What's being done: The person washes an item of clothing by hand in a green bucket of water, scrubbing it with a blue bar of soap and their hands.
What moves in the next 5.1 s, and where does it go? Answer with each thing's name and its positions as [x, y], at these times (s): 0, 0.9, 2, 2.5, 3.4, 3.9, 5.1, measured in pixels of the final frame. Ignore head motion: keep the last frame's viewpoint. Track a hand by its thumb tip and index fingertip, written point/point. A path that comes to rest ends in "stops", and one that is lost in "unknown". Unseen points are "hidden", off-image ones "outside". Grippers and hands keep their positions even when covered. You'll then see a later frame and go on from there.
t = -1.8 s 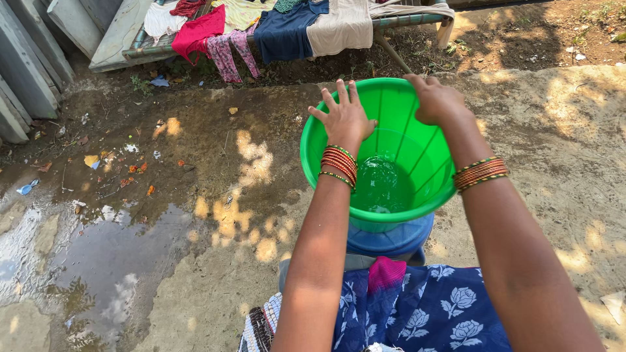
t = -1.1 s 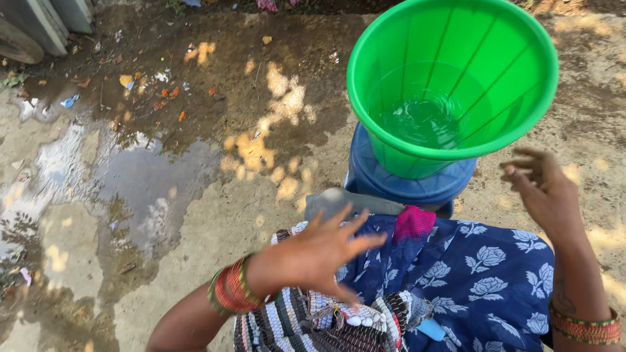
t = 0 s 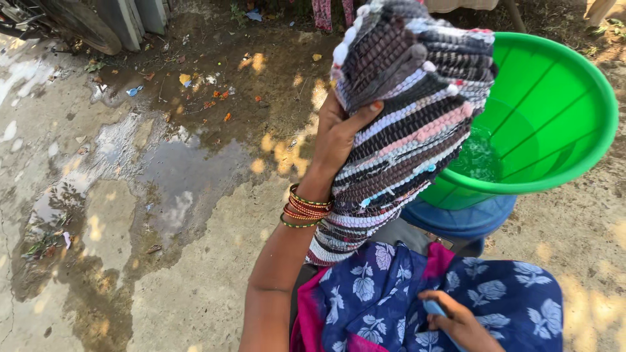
green plastic bucket: [523, 117] [523, 117] [523, 117] [523, 117] [478, 105] [475, 117] [475, 117]
striped woven mat with grey bands: [458, 73] [553, 185] [605, 185] [592, 121] [465, 132] [465, 132] [445, 142]
striped woven mat with brown and pink bands: [391, 137] [385, 218] [290, 269] [364, 304] [361, 275] [351, 250] [351, 250]
blue bar of soap: [436, 311] outside hidden hidden outside outside outside
left hand: [377, 106]/[370, 79] [351, 177]/[348, 151] [271, 256]/[260, 223] [354, 273]/[364, 258] [412, 227]/[413, 222] [342, 196]/[331, 194] [390, 44]/[393, 27]
right hand: [430, 319]/[421, 300] outside/[621, 188] outside [504, 114]/[521, 101] [592, 126]/[603, 113] [614, 120]/outside [434, 177]/[416, 142]

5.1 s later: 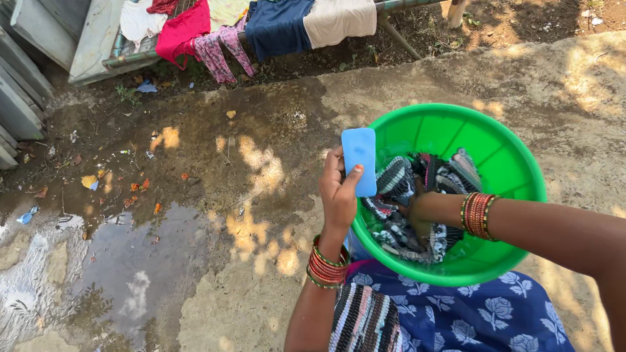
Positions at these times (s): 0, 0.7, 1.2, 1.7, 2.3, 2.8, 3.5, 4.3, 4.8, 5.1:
striped woven mat with grey bands: [421, 203] [411, 206] [415, 205] [430, 205] [430, 205] [435, 209] [434, 206] [432, 213] [464, 107] [438, 169]
blue bar of soap: [359, 161] [351, 160] [361, 160] [416, 139] [530, 122] [527, 127] stops
left hand: [360, 165]/[355, 146] [351, 163]/[345, 149] [364, 163]/[356, 150] [422, 143]/[406, 125] [452, 144]/[440, 136] [457, 183]/[450, 166] [457, 177]/[437, 155] [490, 200]/[472, 192] [423, 9]/[438, 13] [437, 97]/[441, 96]
right hand: [430, 250]/[395, 210] [419, 214]/[407, 202] [413, 185]/[411, 182] [436, 107]/[423, 110] [531, 100]/[540, 93] [523, 105]/[530, 98] [517, 107]/[526, 99] [520, 103]/[527, 95] [529, 98]/[531, 93] [515, 108]/[528, 97]

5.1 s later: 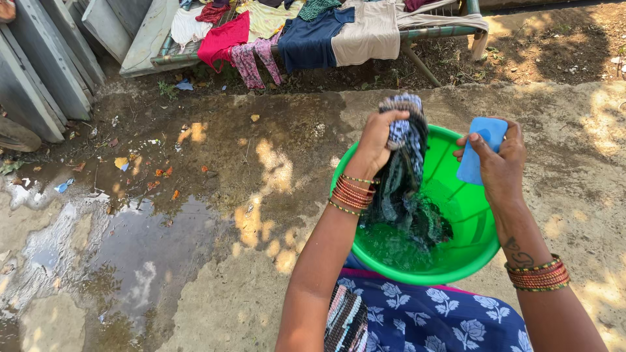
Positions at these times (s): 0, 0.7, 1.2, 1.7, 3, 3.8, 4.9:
striped woven mat with grey bands: [403, 181] [398, 203] [392, 203] [399, 196] [393, 205] [394, 221] [400, 203]
blue bar of soap: [481, 151] [357, 98] [364, 102] [406, 81] [368, 109] [356, 136] [374, 109]
left hand: [406, 117]/[409, 117] [344, 105]/[369, 94] [338, 106]/[375, 100] [392, 113]/[404, 102] [352, 112]/[365, 109] [353, 110]/[371, 113] [350, 112]/[366, 111]
right hand: [472, 132]/[485, 124] [349, 109]/[347, 82] [355, 114]/[357, 84] [400, 79]/[400, 59] [359, 113]/[358, 89] [348, 143]/[344, 117] [365, 105]/[366, 93]

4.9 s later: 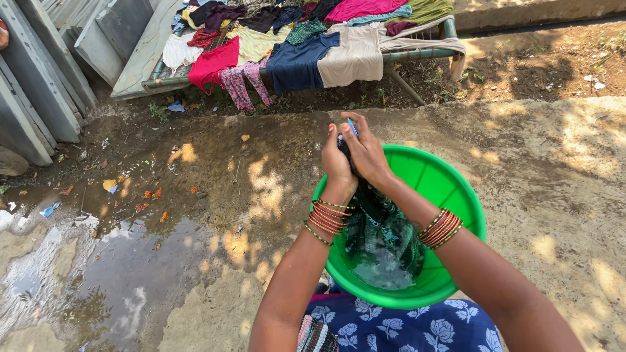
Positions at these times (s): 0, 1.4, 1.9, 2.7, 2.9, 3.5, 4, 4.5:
blue bar of soap: [351, 129] [336, 139] [346, 133] [346, 137] [364, 127] [394, 133] [404, 116] [395, 126]
left hand: [331, 131]/[346, 130] [324, 127]/[340, 127] [326, 128]/[340, 128] [329, 128]/[345, 130] [334, 127]/[353, 132] [331, 124]/[345, 139] [334, 122]/[346, 138] [342, 124]/[353, 138]
right hand: [342, 126]/[344, 114] [329, 140]/[332, 121] [339, 130]/[339, 114] [339, 137]/[343, 121] [358, 122]/[353, 119] [400, 100]/[392, 99] [426, 78]/[408, 77] [409, 91]/[397, 95]

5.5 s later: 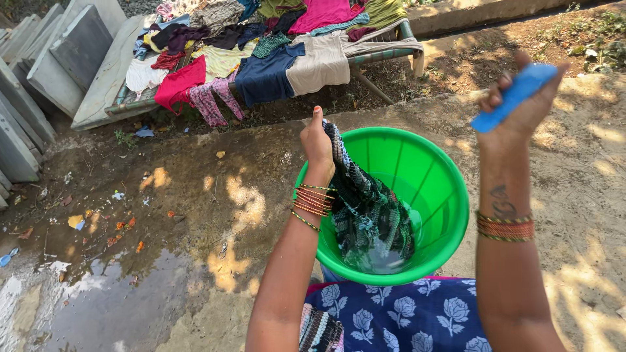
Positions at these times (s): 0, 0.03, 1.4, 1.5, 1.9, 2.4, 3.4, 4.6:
striped woven mat with grey bands: [369, 205] [370, 206] [362, 203] [365, 202] [358, 199] [361, 196] [365, 198] [368, 199]
blue bar of soap: [515, 97] [522, 109] hidden hidden hidden hidden hidden hidden
left hand: [317, 108]/[323, 130] [317, 107]/[323, 129] [345, 112]/[336, 133] [343, 109]/[337, 129] [284, 106]/[301, 98] [330, 103]/[327, 118] [340, 94]/[344, 116] [340, 105]/[352, 112]
right hand: [566, 72]/[515, 59] [563, 87]/[519, 76] [499, 163]/[501, 158] [476, 118]/[471, 112] [291, 120]/[284, 102] [334, 95]/[326, 122] [345, 81]/[357, 104] [342, 96]/[354, 114]

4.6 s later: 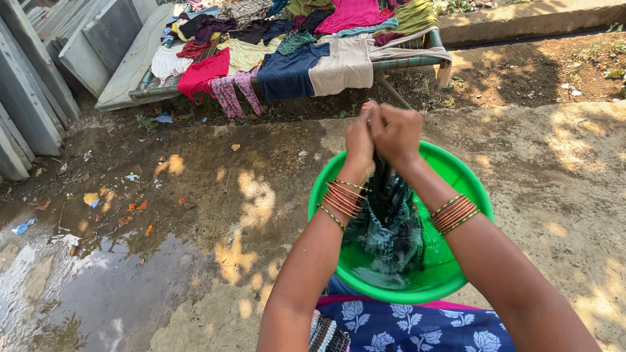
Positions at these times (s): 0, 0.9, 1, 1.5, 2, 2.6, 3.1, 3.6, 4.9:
striped woven mat with grey bands: [389, 210] [378, 203] [383, 208] [383, 197] [378, 207] [379, 210] [382, 213] [383, 217] [380, 219]
left hand: [366, 111]/[378, 118] [324, 101]/[338, 115] [326, 102]/[342, 115] [331, 103]/[339, 112] [331, 104]/[347, 106] [352, 101]/[367, 95] [362, 104]/[374, 92] [351, 115]/[357, 91] [333, 126]/[344, 102]
right hand: [372, 103]/[382, 122] [373, 139]/[376, 148] [362, 195]/[363, 205] [355, 243]/[361, 246] [342, 123]/[342, 97] [353, 103]/[352, 75] [351, 111]/[351, 75] [337, 132]/[334, 94] [329, 144]/[323, 102]

